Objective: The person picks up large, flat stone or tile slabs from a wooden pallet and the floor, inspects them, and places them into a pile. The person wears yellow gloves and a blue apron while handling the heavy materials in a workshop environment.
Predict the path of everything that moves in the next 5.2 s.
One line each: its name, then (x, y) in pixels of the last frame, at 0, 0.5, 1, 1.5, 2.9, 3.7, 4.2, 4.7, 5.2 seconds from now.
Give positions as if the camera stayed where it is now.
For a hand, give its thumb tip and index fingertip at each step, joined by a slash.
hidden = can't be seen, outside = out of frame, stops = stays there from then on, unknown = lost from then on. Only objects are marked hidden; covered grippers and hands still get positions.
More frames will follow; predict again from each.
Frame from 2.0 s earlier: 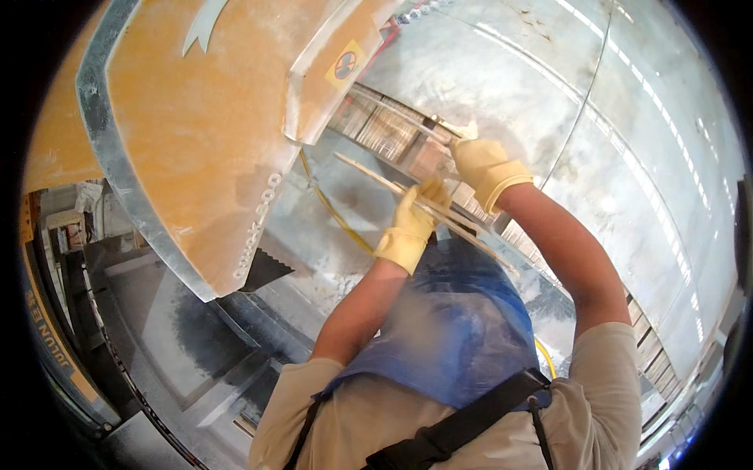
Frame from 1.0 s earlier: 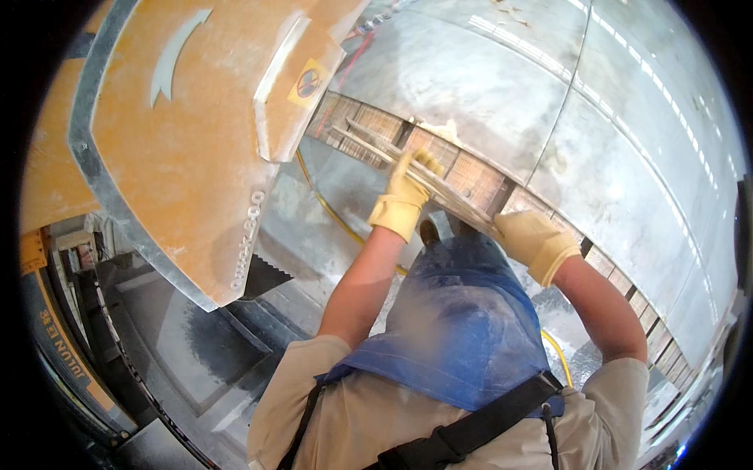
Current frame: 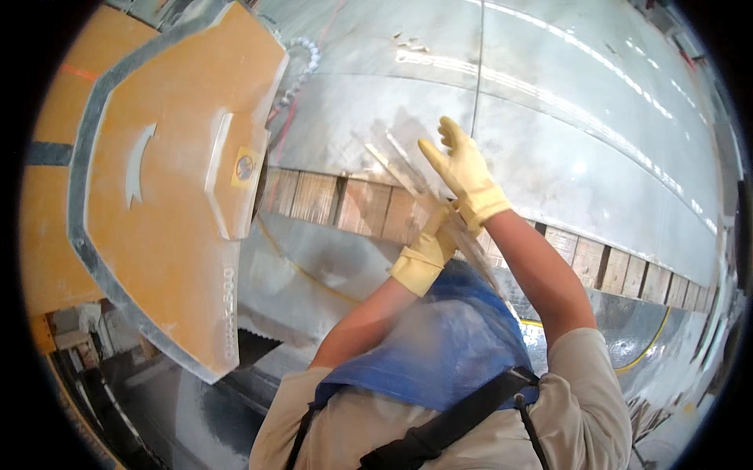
bundle of thin stone strips: (442, 216) (454, 203) (538, 206) (610, 176) (611, 147) stops
small squarish broken marble slab: (414, 120) (414, 120) (414, 120) (414, 120) (414, 120) (422, 124) (424, 122) (427, 130) (445, 148)
left hand: (439, 205)/(463, 198) (455, 193)/(464, 194) (536, 190)/(537, 190) (528, 211)/(531, 216) (362, 204)/(380, 203) (368, 196)/(390, 200) (391, 173)/(406, 178) (394, 175)/(405, 174) (390, 189)/(408, 184)
right hand: (425, 146)/(444, 124) (462, 253)/(478, 252) (536, 229)/(545, 222) (605, 193)/(608, 197) (445, 175)/(437, 151) (434, 185)/(422, 163) (430, 185)/(417, 161) (470, 124)/(460, 118) (468, 189)/(464, 172)

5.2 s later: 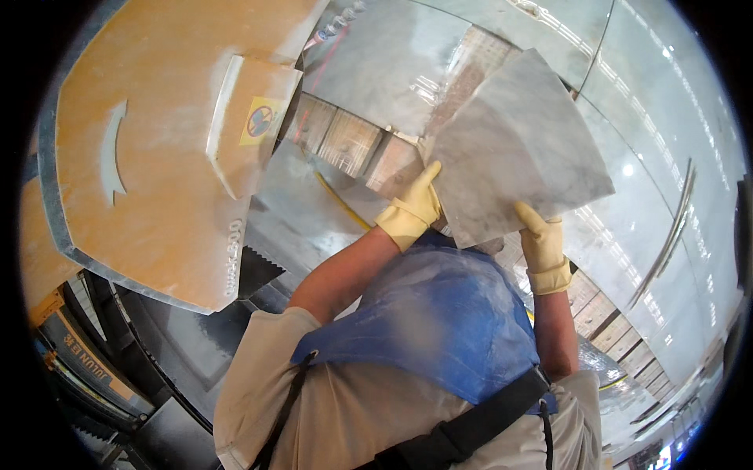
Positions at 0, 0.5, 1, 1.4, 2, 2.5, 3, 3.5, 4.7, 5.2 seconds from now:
small squarish broken marble slab: (518, 147) (510, 170) (584, 191) (609, 203) (604, 203) (612, 202) stops
long broken marble slab: (379, 68) (379, 68) (379, 68) (379, 68) (378, 66) (380, 67) (390, 54) (419, 74) (478, 201) (430, 215)
left hand: (438, 161)/(460, 159) (436, 164)/(453, 162) (502, 180)/(506, 189) (373, 128)/(372, 132) (386, 117)/(366, 125) (364, 118)/(372, 121) (369, 121)/(375, 125) (435, 155)/(444, 162) (440, 217)/(440, 192) (391, 223)/(410, 215)
right hand: (523, 207)/(527, 184) (514, 230)/(509, 216) (587, 246)/(597, 230) (629, 247)/(627, 232) (647, 244)/(631, 255) (521, 178)/(511, 182) (430, 69)/(429, 85) (495, 111)/(496, 116) (585, 284)/(578, 290) (500, 317)/(495, 324)

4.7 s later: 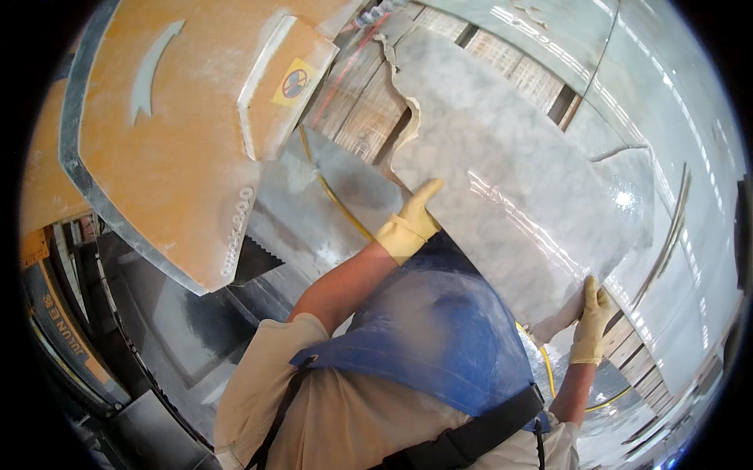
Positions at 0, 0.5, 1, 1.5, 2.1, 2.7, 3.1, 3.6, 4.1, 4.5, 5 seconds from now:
long broken marble slab: (494, 188) (445, 204) (422, 229) (404, 238) (387, 247) (388, 245) (383, 245) (377, 241) (378, 248) (372, 274) (384, 297)
left hand: (453, 208)/(454, 184) (402, 215)/(420, 210) (388, 240)/(400, 230) (363, 234)/(374, 227) (357, 224)/(362, 221) (354, 238)/(356, 236) (354, 233)/(348, 228) (341, 238)/(344, 233) (352, 228)/(346, 224) (352, 246)/(349, 240) (376, 259)/(369, 249)
right hand: (593, 278)/(585, 286) (508, 317)/(502, 325) (462, 311)/(459, 324) (469, 328)/(469, 322) (439, 281)/(447, 284) (441, 267)/(442, 272) (435, 262)/(435, 268) (431, 273)/(432, 279) (435, 262)/(436, 269) (425, 292)/(425, 296) (427, 316)/(427, 315)

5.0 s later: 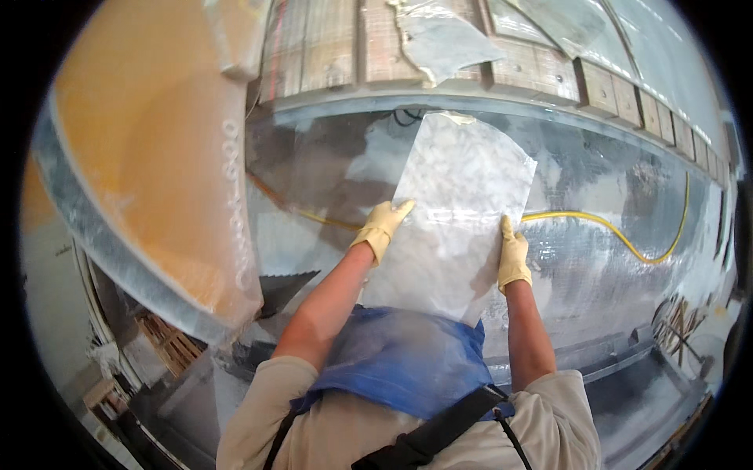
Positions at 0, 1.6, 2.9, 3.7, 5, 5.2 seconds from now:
long broken marble slab: (453, 221) (659, 257) (684, 301) (681, 290) (708, 280) (714, 275)
left hand: (412, 204)/(398, 209) (655, 200)/(640, 202) (701, 230)/(694, 222) (712, 228)/(707, 225) (727, 232)/(724, 229) (728, 230)/(725, 228)
right hand: (506, 217)/(502, 229) (653, 307)/(648, 303) (684, 309)/(678, 315) (679, 296)/(675, 300) (709, 282)/(706, 286) (715, 280)/(712, 285)

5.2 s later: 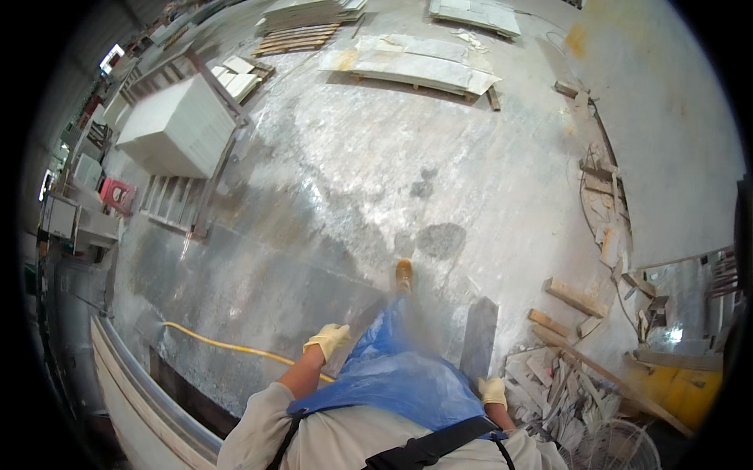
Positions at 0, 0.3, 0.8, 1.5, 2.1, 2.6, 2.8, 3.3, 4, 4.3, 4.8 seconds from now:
long broken marble slab: (479, 343) (496, 299) (497, 240) (505, 151) (472, 118) (446, 79) (437, 61) (413, 56) (410, 59) (408, 62) (411, 71)
left hand: (348, 325)/(347, 332) (364, 245)/(362, 255) (391, 151)/(388, 162) (392, 98)/(391, 110) (381, 56)/(380, 67) (369, 56)/(369, 66) (361, 56)/(361, 65) (361, 72)/(363, 79) (366, 79)/(368, 86) (364, 80)/(366, 88) (361, 84)/(362, 91)
right hand: (477, 378)/(487, 383) (496, 318)/(509, 324) (505, 236)/(509, 242) (505, 113)/(514, 118) (472, 74)/(478, 80) (444, 40)/(448, 42) (433, 27)/(437, 29) (411, 27)/(414, 28) (407, 26)/(414, 26) (406, 29)/(412, 28) (424, 43)/(431, 40)

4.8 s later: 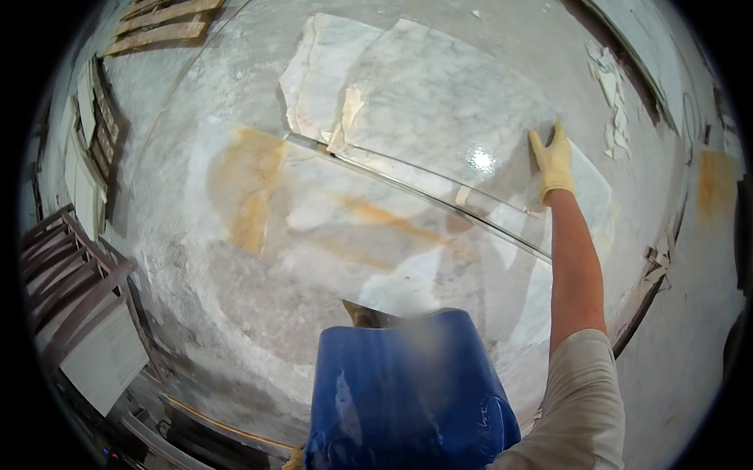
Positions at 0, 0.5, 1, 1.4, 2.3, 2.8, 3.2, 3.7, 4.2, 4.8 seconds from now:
long broken marble slab: (449, 115) (435, 105) (424, 117) (408, 114) (456, 141) (456, 141) hidden hidden hidden hidden
left hand: (311, 429)/(316, 431) (309, 414)/(314, 417) (308, 416)/(313, 419) (306, 419)/(311, 423) (315, 442)/(322, 442) outside outside outside outside outside
right hand: (531, 130)/(556, 123) (497, 87)/(520, 68) (494, 104)/(517, 89) (439, 69)/(463, 48) (378, 320)/(403, 280) outside/(415, 453) (477, 429)/(444, 415) outside/(270, 458) outside/(235, 460) outside

